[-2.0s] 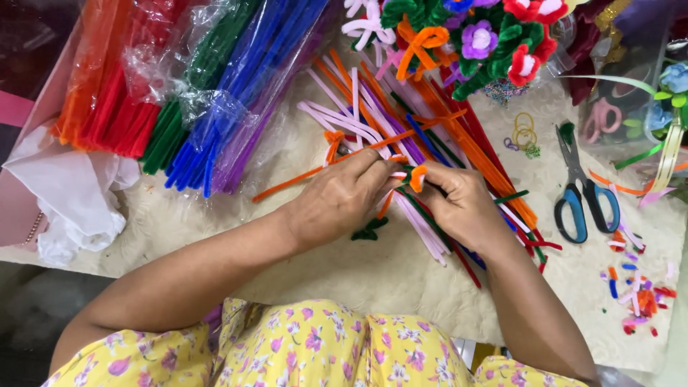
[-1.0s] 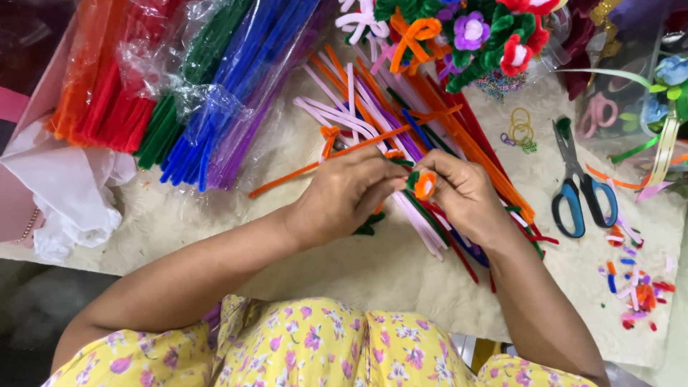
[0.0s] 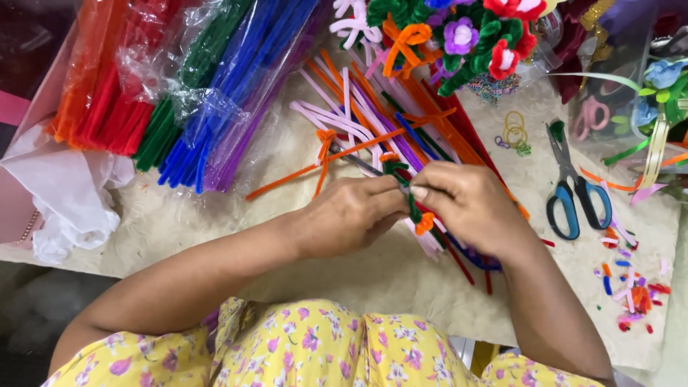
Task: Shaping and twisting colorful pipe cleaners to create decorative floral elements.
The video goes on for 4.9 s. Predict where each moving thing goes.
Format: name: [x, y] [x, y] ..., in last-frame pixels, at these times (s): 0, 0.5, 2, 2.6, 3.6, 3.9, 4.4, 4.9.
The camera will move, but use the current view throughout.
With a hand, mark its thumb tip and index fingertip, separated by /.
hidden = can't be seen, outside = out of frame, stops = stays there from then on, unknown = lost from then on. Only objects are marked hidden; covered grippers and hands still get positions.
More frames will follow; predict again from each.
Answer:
orange pipe cleaner flower with green leaves and stem: [423, 221] [408, 172] [408, 169] [398, 168] [402, 182] [394, 190] [393, 199] [409, 180]
left hand: [402, 212]/[401, 212] [389, 168]/[381, 167] [396, 178]/[406, 169] [394, 195]/[392, 182] [392, 197]/[389, 187] [395, 203]/[395, 194] [384, 201]/[384, 201] [395, 195]/[400, 183]
right hand: [416, 190]/[416, 197] [389, 205]/[391, 209] [414, 198]/[417, 213] [408, 198]/[421, 223] [399, 188]/[403, 172] [396, 199]/[397, 165] [403, 193]/[401, 193] [406, 183]/[407, 189]

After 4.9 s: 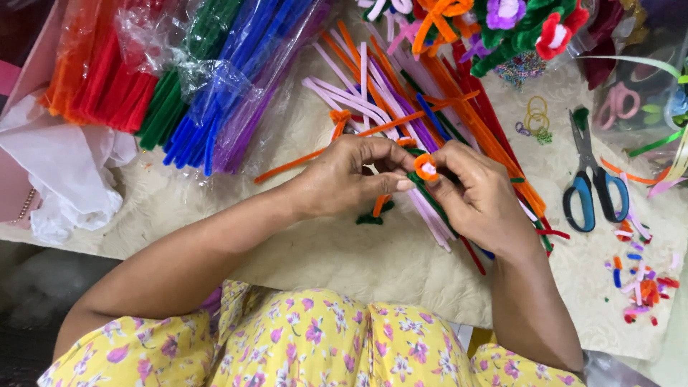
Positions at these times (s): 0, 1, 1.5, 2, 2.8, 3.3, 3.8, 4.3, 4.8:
orange pipe cleaner flower with green leaves and stem: [427, 169] [405, 142] [407, 146] [409, 147] [408, 146] [415, 143] [408, 124] [412, 129] [427, 173]
green pipe cleaner leaf piece: [384, 206] [382, 206] [416, 181] [408, 168] [406, 158] [410, 157] [406, 153] [408, 157] hidden
left hand: [412, 184]/[417, 171] [390, 152]/[397, 149] [397, 158]/[406, 158] [397, 161]/[407, 158] [398, 168]/[403, 152] [404, 166]/[406, 152] [391, 139]/[398, 128] [388, 139]/[389, 136] [403, 171]/[400, 171]
right hand: [424, 172]/[425, 178] [387, 214]/[400, 208] [433, 185]/[430, 179] [421, 168]/[422, 168] [420, 162]/[417, 165] [424, 160]/[422, 164] [418, 167]/[423, 169] [427, 176]/[425, 178] [429, 207]/[426, 205]

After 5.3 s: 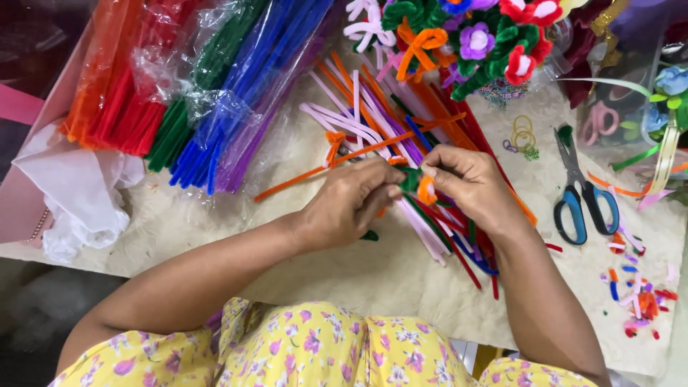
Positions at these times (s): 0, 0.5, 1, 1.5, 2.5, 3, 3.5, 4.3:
orange pipe cleaner flower with green leaves and stem: [425, 189] [411, 185] [430, 206] [412, 203] [425, 181] [406, 184] [406, 175] [395, 164]
left hand: [398, 189]/[401, 190] [387, 176]/[385, 172] [404, 197]/[408, 195] [401, 202]/[397, 201] [398, 187]/[414, 179] [394, 195]/[399, 190] [408, 196]/[403, 188] [406, 191]/[401, 181]
right hand: [424, 172]/[417, 180] [393, 218]/[400, 221] [414, 180]/[420, 196] [417, 228]/[420, 237] [399, 210]/[410, 226] [400, 218]/[414, 233] [398, 207]/[397, 231] [398, 204]/[394, 225]

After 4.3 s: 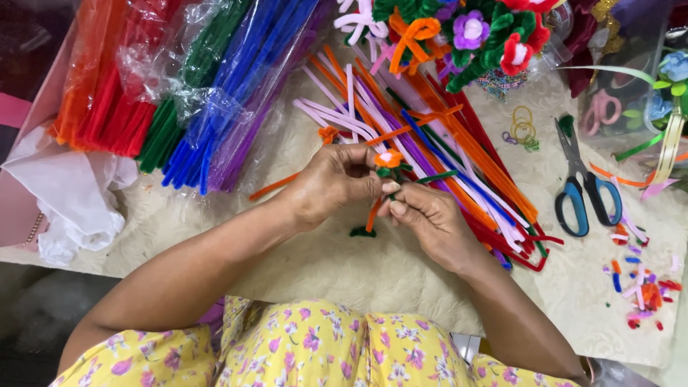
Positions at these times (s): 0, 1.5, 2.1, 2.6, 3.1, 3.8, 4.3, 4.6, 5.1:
left hand: [399, 188]/[395, 178] [388, 179]/[391, 177] [395, 187]/[400, 180] [392, 184]/[395, 172] [401, 192]/[403, 181] [390, 186]/[390, 174] [396, 194]/[398, 176] [402, 186]/[399, 179] [396, 200]/[396, 180]
right hand: [392, 201]/[389, 223] [403, 189]/[389, 201] [402, 189]/[392, 203] [394, 190]/[388, 195] [384, 194]/[388, 207] [408, 192]/[403, 204] [403, 198]/[397, 209] [401, 193]/[390, 203] [390, 203]/[385, 223]

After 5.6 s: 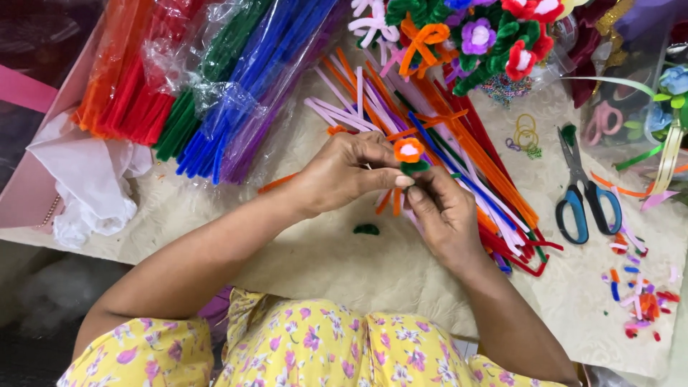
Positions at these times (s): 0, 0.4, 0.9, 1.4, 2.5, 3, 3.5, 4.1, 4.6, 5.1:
orange pipe cleaner flower with green leaves and stem: [409, 153] [449, 132] [461, 133] [442, 143] [419, 149] [486, 129] [448, 138] [443, 140] [495, 132] [484, 131]
orange pipe cleaner flower with green stem: hidden [400, 162] [400, 162] [404, 159] [393, 149] [385, 139] stops
orange and pink pipe cleaner blossom: [337, 131] [337, 131] [337, 131] [337, 131] [337, 131] [337, 131] [339, 135] [360, 122] [386, 154] [389, 157]
left hand: [407, 180]/[409, 167] [362, 130]/[369, 122] [380, 183]/[378, 175] [406, 179]/[387, 170] [383, 171]/[379, 162] [333, 119]/[335, 110] [339, 155]/[326, 151] [357, 141]/[361, 137] [380, 170]/[379, 169] [381, 167]/[389, 170]
right hand: [414, 184]/[405, 183] [455, 168]/[439, 168] [470, 168]/[456, 170] [452, 174]/[439, 182] [436, 181]/[429, 186] [500, 163]/[492, 169] [462, 164]/[462, 166] [458, 166]/[458, 170] [500, 170]/[486, 167] [488, 165]/[484, 166]

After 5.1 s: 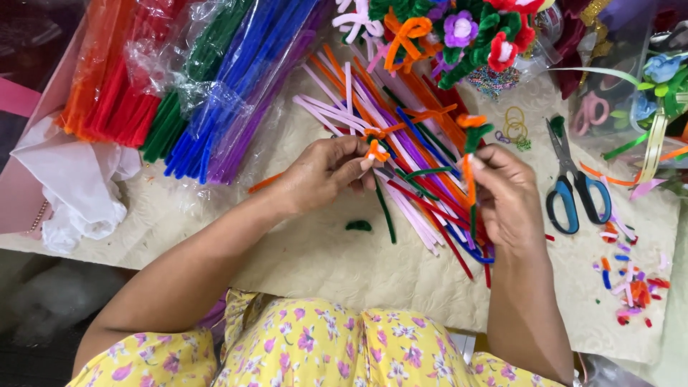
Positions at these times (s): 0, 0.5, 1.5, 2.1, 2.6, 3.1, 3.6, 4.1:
orange pipe cleaner flower with green leaves and stem: [472, 126] [436, 142] [392, 168] [362, 131] [338, 107] [330, 106] [336, 111] [347, 102]
orange and pink pipe cleaner blossom: [376, 154] [373, 137] [375, 173] [345, 139] [320, 118] [313, 120] [321, 123] [332, 118]
blue and black scissors: [570, 173] [570, 173] [570, 173] [569, 174] [567, 177] [591, 200] [593, 209] [502, 265]
small green pipe cleaner scrap: [557, 124] [557, 124] [557, 124] [557, 124] [557, 124] [575, 134] [531, 146] [531, 146]
left hand: [370, 164]/[378, 166] [379, 167]/[381, 155] [379, 190]/[378, 194] [368, 157]/[377, 155] [349, 137]/[354, 126] [346, 134]/[348, 120] [352, 137]/[354, 126] [368, 129]/[371, 116]
right hand: [476, 159]/[472, 160] [438, 179]/[436, 181] [397, 202]/[403, 211] [591, 197]/[608, 182] [571, 210]/[592, 193] [591, 232]/[611, 220] [589, 247]/[606, 225] [501, 293]/[489, 267]

